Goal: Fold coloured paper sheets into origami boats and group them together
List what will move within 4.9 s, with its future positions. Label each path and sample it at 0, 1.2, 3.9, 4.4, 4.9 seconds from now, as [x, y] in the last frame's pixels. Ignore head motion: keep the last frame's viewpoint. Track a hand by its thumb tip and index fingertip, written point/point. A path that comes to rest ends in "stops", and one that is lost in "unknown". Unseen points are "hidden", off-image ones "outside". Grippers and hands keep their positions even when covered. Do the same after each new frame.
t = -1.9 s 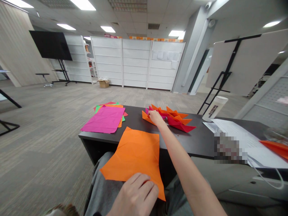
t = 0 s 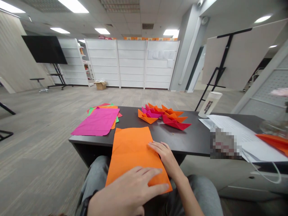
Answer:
orange paper sheet: [134, 156] [136, 141] [139, 138] [138, 134] [136, 130]
left hand: [153, 202]/[166, 188] [117, 147]/[119, 146] [129, 148]/[136, 142] [131, 144]/[135, 143] [131, 134]/[130, 130]

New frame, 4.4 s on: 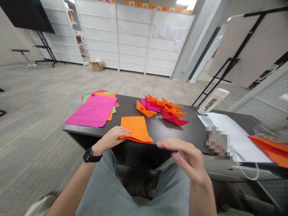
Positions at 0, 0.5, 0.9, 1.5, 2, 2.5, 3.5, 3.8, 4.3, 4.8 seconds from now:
left hand: [127, 138]/[131, 137] [128, 128]/[128, 124] [127, 127]/[125, 122] [131, 127]/[130, 123] [129, 127]/[126, 122] [128, 127]/[125, 118] [134, 141]/[139, 134] [123, 137]/[126, 134] [122, 137]/[125, 134] [124, 134]/[124, 129]
right hand: [164, 146]/[160, 135] [145, 129]/[144, 134] [144, 128]/[146, 134] [147, 128]/[148, 133] [148, 129]/[149, 131] [148, 129]/[146, 121] [146, 141]/[140, 132] [151, 140]/[147, 135] [141, 139]/[135, 134] [144, 138]/[139, 132]

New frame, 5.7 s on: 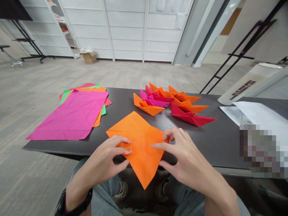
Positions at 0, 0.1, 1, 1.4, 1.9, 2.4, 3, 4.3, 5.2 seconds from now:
orange paper sheet: [140, 144] [139, 141] [130, 134] [138, 144] [144, 141] [145, 141] [143, 137] [144, 135] [144, 137]
left hand: [125, 156]/[132, 156] [126, 152]/[130, 155] [132, 158]/[140, 148] [115, 166]/[131, 152] [138, 141]/[142, 134] [140, 146]/[142, 138] [141, 148]/[141, 132] [144, 151]/[144, 135] [143, 152]/[146, 138]
right hand: [162, 155]/[152, 147] [160, 163]/[152, 152] [144, 145]/[138, 141] [153, 150]/[147, 146] [153, 152]/[147, 147] [154, 152]/[148, 146] [150, 145]/[144, 137] [146, 152]/[143, 135] [279, 153]/[272, 145]

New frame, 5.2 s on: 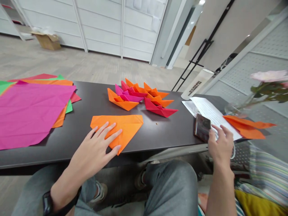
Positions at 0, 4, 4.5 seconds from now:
left hand: [118, 145]/[121, 131] [119, 144]/[121, 130] [110, 133]/[117, 126]

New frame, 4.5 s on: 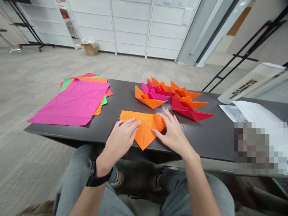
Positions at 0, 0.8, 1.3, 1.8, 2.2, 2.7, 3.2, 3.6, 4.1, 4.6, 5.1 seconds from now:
orange paper sheet: [144, 127] [144, 127] [147, 131] [143, 134] [144, 122] [137, 117] [147, 118] [147, 135] [146, 128] stops
left hand: [137, 129]/[142, 123] [135, 131]/[135, 128] [133, 147]/[136, 128] [128, 141]/[132, 140] [126, 132]/[129, 130] [152, 132]/[146, 121] [155, 135]/[147, 122] [138, 133]/[133, 115] [134, 126]/[137, 119] [137, 147]/[144, 133] [130, 134]/[135, 133]
right hand: [154, 129]/[154, 117] [154, 133]/[151, 132] [160, 149]/[160, 128] [163, 153]/[163, 141] [188, 135]/[189, 127] [153, 141]/[149, 126] [166, 130]/[171, 116] [163, 138]/[157, 124] [151, 144]/[151, 131] [150, 152]/[150, 132] [161, 146]/[154, 136]

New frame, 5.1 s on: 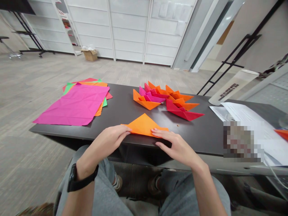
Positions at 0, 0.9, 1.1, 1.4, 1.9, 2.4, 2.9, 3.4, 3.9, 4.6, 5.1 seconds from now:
left hand: [128, 132]/[133, 132] [142, 143]/[147, 130] [133, 141]/[137, 130] [127, 130]/[127, 128] [135, 130]/[134, 120] [133, 124]/[133, 125] stops
right hand: [157, 142]/[151, 134] [144, 146]/[141, 130] [161, 142]/[158, 129] [164, 138]/[161, 132] [164, 129]/[163, 125] [165, 130]/[164, 124] [165, 131]/[162, 132] [168, 131]/[165, 131] [167, 133]/[171, 137] [167, 137]/[165, 127] [171, 138]/[171, 140]

